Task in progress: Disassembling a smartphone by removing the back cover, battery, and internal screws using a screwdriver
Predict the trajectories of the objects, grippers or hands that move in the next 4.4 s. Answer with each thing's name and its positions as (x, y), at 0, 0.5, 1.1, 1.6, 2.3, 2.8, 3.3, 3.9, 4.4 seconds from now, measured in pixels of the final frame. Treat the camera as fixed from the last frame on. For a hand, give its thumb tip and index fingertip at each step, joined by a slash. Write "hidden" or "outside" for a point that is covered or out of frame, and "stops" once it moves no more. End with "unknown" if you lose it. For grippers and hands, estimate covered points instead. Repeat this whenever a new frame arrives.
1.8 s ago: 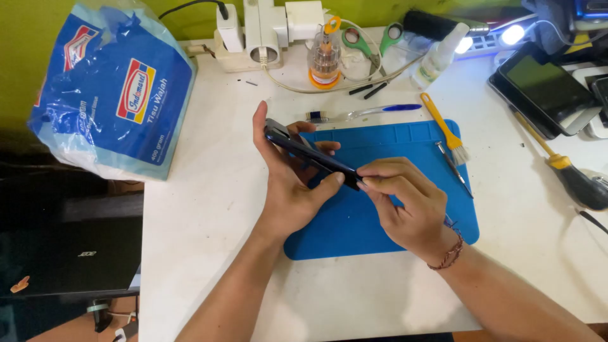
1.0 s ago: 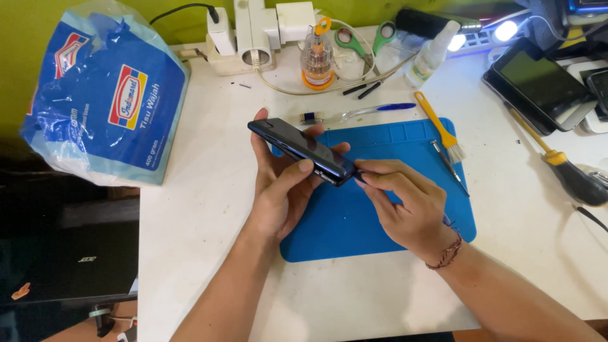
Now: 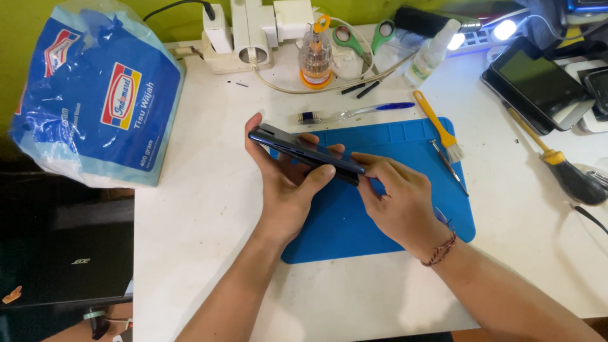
black smartphone body: (306, 161) (306, 163) (322, 172) (317, 181) (317, 181) (316, 176) (322, 157) (350, 164) (357, 173)
dark phone back cover: (307, 149) (310, 146) (363, 125) (364, 128) (355, 139) (356, 133) stops
black phone battery: hidden hidden (325, 186) (323, 194) (323, 194) (320, 188) (336, 164) (366, 163) (376, 172)
blue plastic pry pick: (362, 170) (361, 165) (406, 146) (404, 131) (398, 131) hidden hidden hidden hidden
left hand: (330, 167)/(269, 118) (318, 171)/(271, 111) (320, 164)/(335, 143) (313, 151)/(316, 137) (317, 148)/(316, 129) (297, 146)/(294, 122) (286, 146)/(283, 137) (335, 174)/(311, 141) (351, 191)/(326, 160)
right hand: (355, 174)/(362, 178) (363, 173)/(369, 175) (401, 149)/(415, 154) (402, 135)/(405, 137) (398, 134)/(401, 139) (391, 149)/(379, 147) (364, 171)/(369, 174) (401, 135)/(397, 159) (410, 134)/(405, 164)

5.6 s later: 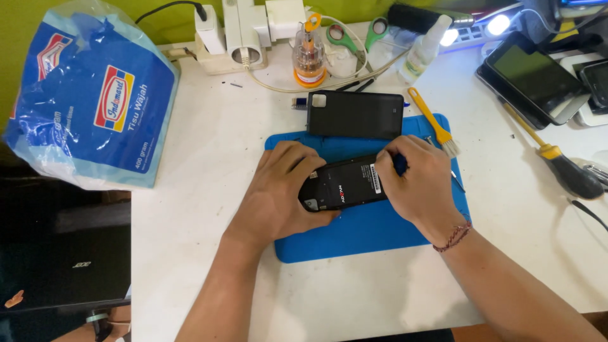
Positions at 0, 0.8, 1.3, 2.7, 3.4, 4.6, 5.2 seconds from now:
black smartphone body: (350, 182) (347, 180) (348, 180) (349, 176) (348, 175) (344, 171) (345, 170)
black phone battery: (359, 182) (358, 179) (359, 178) (359, 175) (357, 176) (355, 169) (355, 170)
left hand: (330, 206)/(324, 167) (334, 204)/(323, 167) (336, 202)/(323, 167) (336, 199)/(321, 159) (333, 198)/(322, 161) (338, 197)/(325, 155) (340, 197)/(326, 154)
right hand: (387, 145)/(382, 162) (392, 142)/(376, 138) (389, 145)/(368, 132) (406, 147)/(374, 149) (390, 143)/(376, 145) (368, 167)/(372, 149) (357, 178)/(378, 159)

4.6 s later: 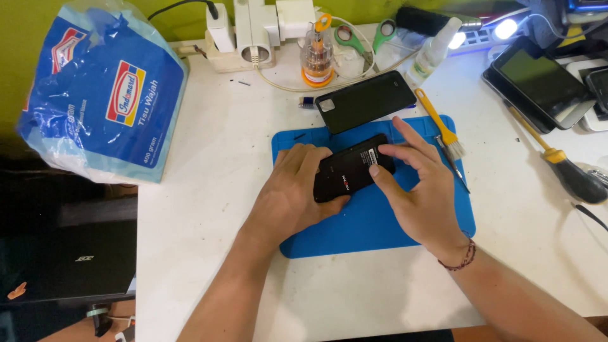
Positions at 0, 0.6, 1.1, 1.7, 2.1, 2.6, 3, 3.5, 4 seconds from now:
black phone battery: (360, 168) (361, 169) (357, 167) (357, 167) (357, 167) (359, 169) (362, 170) (407, 154) (414, 123)
left hand: (342, 196)/(331, 154) (345, 196)/(332, 153) (342, 192)/(342, 147) (340, 191)/(349, 148) (340, 191)/(347, 147) (340, 189)/(349, 149) (341, 190)/(351, 152) (341, 192)/(338, 148) (340, 198)/(346, 153)
right hand: (373, 166)/(377, 148) (363, 177)/(383, 159) (371, 169)/(379, 153) (377, 169)/(378, 150) (383, 165)/(379, 150) (382, 164)/(381, 152) (375, 165)/(379, 161) (437, 131)/(424, 139) (405, 141)/(422, 114)

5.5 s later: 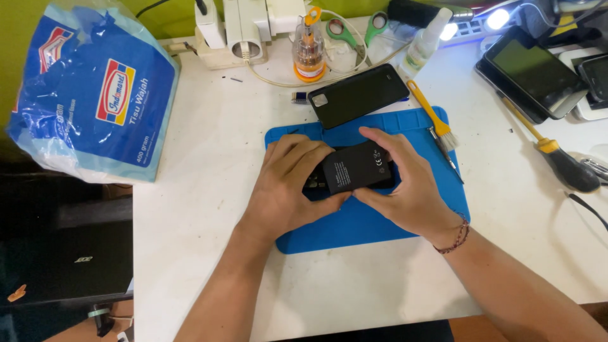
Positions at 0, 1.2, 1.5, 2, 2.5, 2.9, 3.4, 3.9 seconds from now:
black phone battery: (357, 167) (385, 136) (402, 144) (410, 127) (414, 117) stops
blue plastic pry pick: hidden hidden hidden (378, 131) (378, 131) (378, 131) (388, 128) (392, 122)
left hand: (344, 189)/(335, 150) (342, 196)/(335, 135) (347, 194)/(333, 148) (350, 199)/(339, 145) (350, 198)/(328, 147) (348, 198)/(328, 153) stops
right hand: (354, 186)/(361, 126) (378, 153)/(390, 114) (399, 164)/(405, 123) (406, 149)/(417, 104) (390, 140)/(386, 120) (382, 135)/(375, 121) (387, 130)/(393, 127) (393, 126)/(400, 126)

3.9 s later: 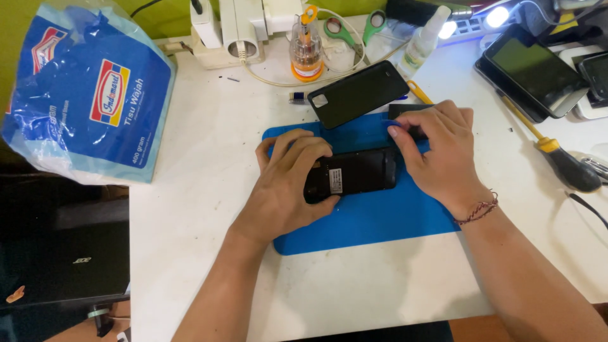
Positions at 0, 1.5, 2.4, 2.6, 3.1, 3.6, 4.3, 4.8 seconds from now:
black phone battery: (410, 117) (410, 117) (417, 122) (417, 123) (418, 127) (471, 100) (460, 104) (500, 89)
blue plastic pry pick: (390, 123) (384, 132) (329, 147) stops
left hand: (334, 195)/(329, 156) (340, 199)/(328, 158) (346, 208)/(327, 163) stops
right hand: (392, 126)/(399, 126) (386, 139)/(392, 132) (411, 119)/(427, 101) (403, 126)/(421, 98) (399, 132)/(422, 107) (492, 84)/(494, 80) (451, 103)/(459, 90) (490, 86)/(514, 64)

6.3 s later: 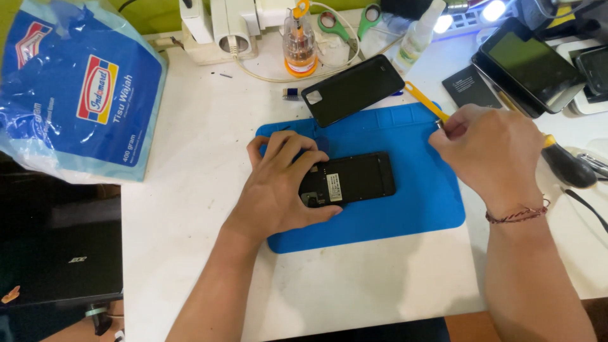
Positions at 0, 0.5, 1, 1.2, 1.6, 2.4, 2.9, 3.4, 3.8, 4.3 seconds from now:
silver precision screwdriver: (441, 126) (428, 117) (390, 144) (374, 161) (372, 167) (365, 177) (361, 180) stops
left hand: (339, 210)/(324, 159) (341, 211)/(327, 157) (339, 203)/(324, 160) (339, 198)/(321, 156) stops
right hand: (443, 129)/(447, 132) (430, 133)/(430, 127) (393, 141)/(396, 138) (374, 164)/(385, 161) (373, 170)/(386, 163) (357, 188)/(372, 172) (357, 189)/(366, 181) (364, 187)/(365, 176) (366, 184)/(367, 175) (371, 179)/(361, 168)

